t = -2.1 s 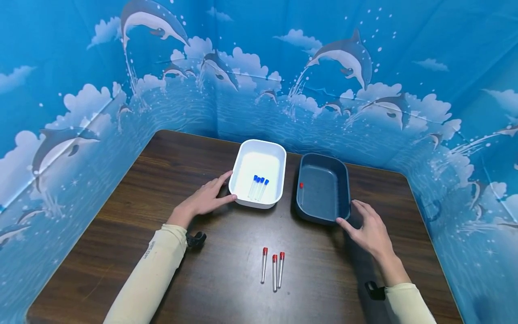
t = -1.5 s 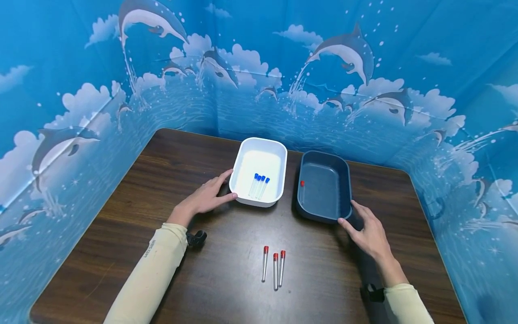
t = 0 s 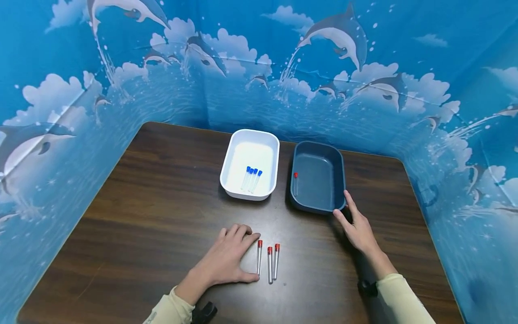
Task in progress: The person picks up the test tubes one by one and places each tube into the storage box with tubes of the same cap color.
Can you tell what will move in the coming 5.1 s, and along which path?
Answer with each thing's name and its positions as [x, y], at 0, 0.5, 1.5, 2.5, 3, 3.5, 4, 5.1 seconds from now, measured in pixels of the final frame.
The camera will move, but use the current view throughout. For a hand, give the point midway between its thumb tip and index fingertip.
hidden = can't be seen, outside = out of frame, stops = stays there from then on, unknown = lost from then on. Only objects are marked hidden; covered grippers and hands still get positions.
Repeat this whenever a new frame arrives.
clear test tube with red cap: [259, 257] [260, 257] [265, 244] [271, 231] [275, 224] [278, 220] [285, 215] [293, 206]
left hand: [254, 255] [257, 259] [262, 246] [268, 232] [272, 226] [276, 223] [283, 217] [291, 206]

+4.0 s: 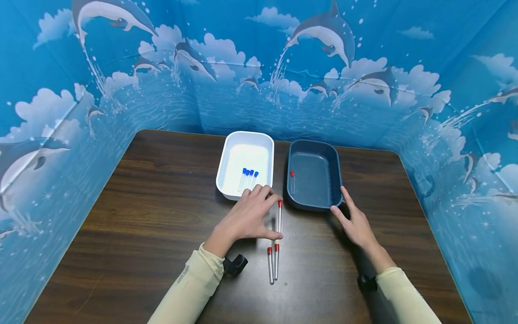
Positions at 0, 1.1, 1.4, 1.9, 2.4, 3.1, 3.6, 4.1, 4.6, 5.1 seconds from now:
clear test tube with red cap: [280, 217] [287, 207] [290, 205] [291, 201] [293, 198] [296, 195] [300, 192] [302, 190] stops
left hand: [277, 219] [285, 207] [287, 205] [288, 201] [289, 199] [293, 195] [296, 193] [298, 190] stops

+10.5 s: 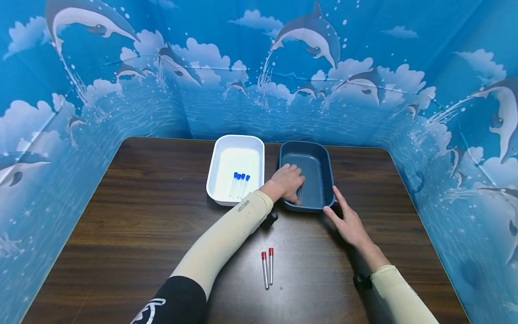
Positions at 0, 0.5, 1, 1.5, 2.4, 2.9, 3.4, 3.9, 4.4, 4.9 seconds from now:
left hand: [296, 195] [296, 195] [297, 193] [297, 189] [291, 188] [284, 197] [271, 219] [255, 243] [257, 261] [265, 271]

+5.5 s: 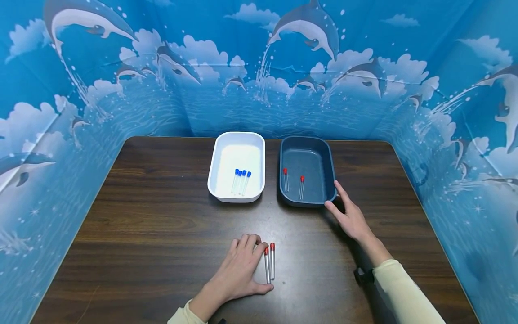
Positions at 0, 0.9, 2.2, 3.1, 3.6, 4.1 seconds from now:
clear test tube with red cap: [267, 265] [267, 264] [277, 220] [291, 189] [293, 183] [296, 178]
left hand: [266, 266] [266, 264] [272, 221] [288, 191] [289, 185] [292, 180]

